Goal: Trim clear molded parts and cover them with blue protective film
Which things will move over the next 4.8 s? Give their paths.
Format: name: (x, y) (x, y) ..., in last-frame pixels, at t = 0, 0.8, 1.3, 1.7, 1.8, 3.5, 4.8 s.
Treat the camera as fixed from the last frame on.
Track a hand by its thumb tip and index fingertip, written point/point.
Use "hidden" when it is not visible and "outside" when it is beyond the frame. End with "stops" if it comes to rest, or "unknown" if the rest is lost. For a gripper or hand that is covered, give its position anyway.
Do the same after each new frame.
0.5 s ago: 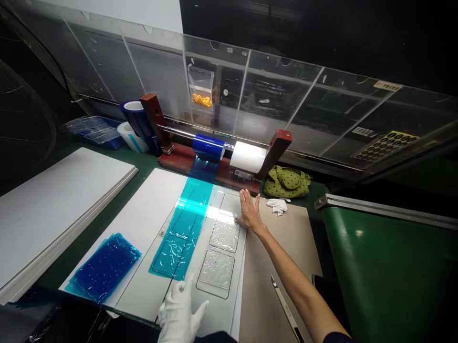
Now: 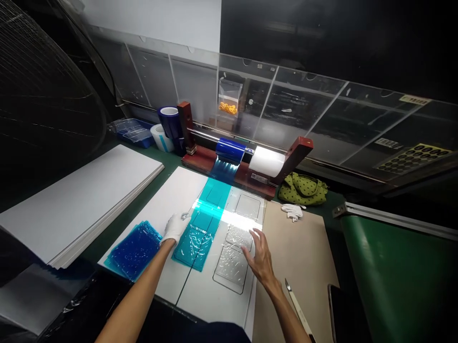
craft knife: (298, 309) (298, 309) (298, 309) (298, 309) (298, 309) (276, 258) (268, 308)
blue protective film strip: (206, 217) (201, 233) (194, 243) (197, 237) (198, 234) (202, 224) (202, 224)
clear film piece: (232, 266) (232, 266) (232, 266) (232, 266) (232, 266) (232, 266) (199, 245)
left hand: (193, 215)/(190, 215) (173, 269)/(174, 260) (140, 324)/(134, 329) (144, 310)/(147, 310) (139, 319)/(144, 318) unknown
right hand: (247, 245)/(249, 230) (193, 291)/(195, 285) outside (164, 334)/outside (185, 336)/(187, 342) (270, 255)/(265, 259) (262, 309)/(260, 306)

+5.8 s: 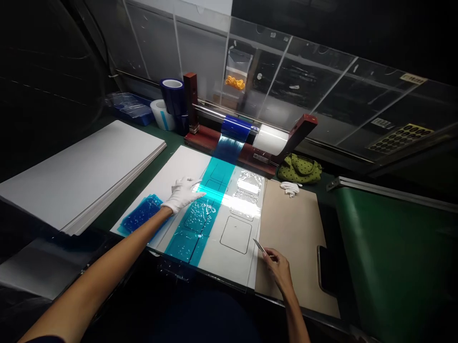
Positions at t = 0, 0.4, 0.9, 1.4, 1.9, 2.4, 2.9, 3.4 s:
craft knife: (266, 254) (271, 225) (276, 221) (273, 253) (271, 289) (237, 261) (244, 259) (259, 304)
clear film strip: (247, 192) (248, 194) (247, 193) (245, 214) (238, 227) (238, 219) (240, 219) (242, 211)
right hand: (264, 252)/(262, 251) (266, 226)/(263, 226) (270, 225)/(267, 228) (268, 250)/(265, 251) (268, 280)/(266, 276) (234, 250)/(231, 251) (242, 248)/(239, 253) (258, 295)/(255, 291)

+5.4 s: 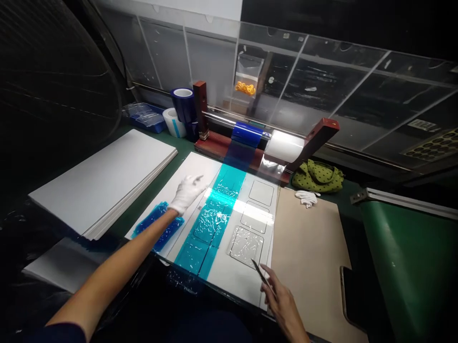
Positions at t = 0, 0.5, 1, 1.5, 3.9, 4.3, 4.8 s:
craft knife: (265, 279) (210, 252) (224, 256) (235, 281) (227, 257) (240, 263) (246, 263)
blue protective film strip: (218, 207) (220, 207) (217, 210) (210, 209) (226, 188) stops
blue film piece: hidden hidden hidden hidden (207, 226) (187, 236) (172, 232)
right hand: (263, 283)/(258, 269) (203, 246)/(193, 239) (222, 256)/(213, 248) (233, 287)/(228, 267) (226, 265)/(221, 248) (236, 268)/(235, 250) (245, 269)/(244, 261)

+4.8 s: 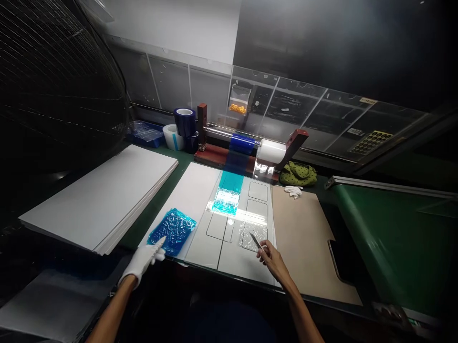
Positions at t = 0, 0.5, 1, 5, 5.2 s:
craft knife: (260, 246) (280, 262) (280, 261) hidden hidden
clear film strip: (256, 212) (256, 212) (256, 215) (255, 239) (255, 239)
blue film piece: (188, 233) (171, 231) stops
right hand: (260, 250)/(257, 245) (285, 262)/(282, 261) (284, 260)/(280, 260) unknown

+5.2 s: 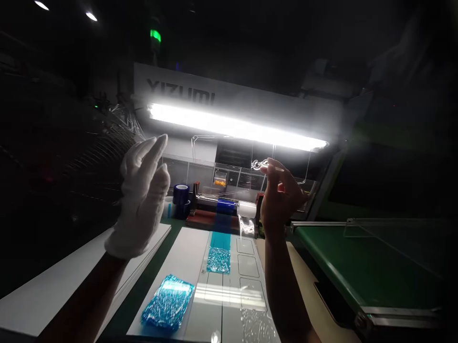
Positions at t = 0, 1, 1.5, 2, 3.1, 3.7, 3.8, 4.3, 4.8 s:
clear molded plastic cover: (217, 162) (185, 184) (223, 188) (233, 193) (182, 204) (157, 162) (159, 161) (168, 224) (160, 324)
clear molded plastic cover: (293, 170) (274, 220) (329, 221) (328, 214) (264, 200) (263, 150) (267, 148) (253, 222) (221, 317)
right hand: (273, 169)/(264, 163) (244, 222)/(237, 219) (282, 223)/(276, 217) (288, 223)/(279, 218) (277, 217)/(278, 180) (340, 198)/(298, 150) (345, 198)/(305, 149) (305, 247)/(279, 207) outside/(220, 270)

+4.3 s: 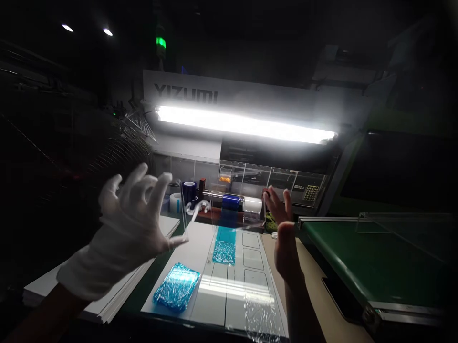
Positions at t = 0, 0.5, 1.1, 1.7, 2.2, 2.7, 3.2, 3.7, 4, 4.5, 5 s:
craft knife: (302, 301) (302, 301) (302, 301) (302, 301) (302, 301) (302, 301) (302, 301) (292, 289) (264, 335) outside outside
clear molded plastic cover: (165, 205) (163, 293) (160, 311) (186, 311) (203, 306) (236, 281) (253, 275) (251, 298) (243, 341) outside outside
clear molded plastic cover: (240, 205) (216, 293) (211, 299) (225, 313) (253, 305) (285, 262) (280, 259) stops
left hand: (187, 236)/(166, 178) (167, 327)/(173, 250) (177, 342)/(171, 265) outside/(189, 273) outside/(219, 273) (250, 293)/(228, 265) (269, 283)/(244, 265) (266, 325)/(243, 274) outside/(238, 298) outside/(222, 334) outside/(223, 335)
right hand: (285, 226)/(267, 192) (214, 337)/(217, 253) (209, 342)/(209, 259) outside/(224, 269) (262, 336)/(247, 264) (284, 276)/(289, 244) (283, 262)/(284, 255) (289, 282)/(286, 289) (259, 325)/outside outside outside

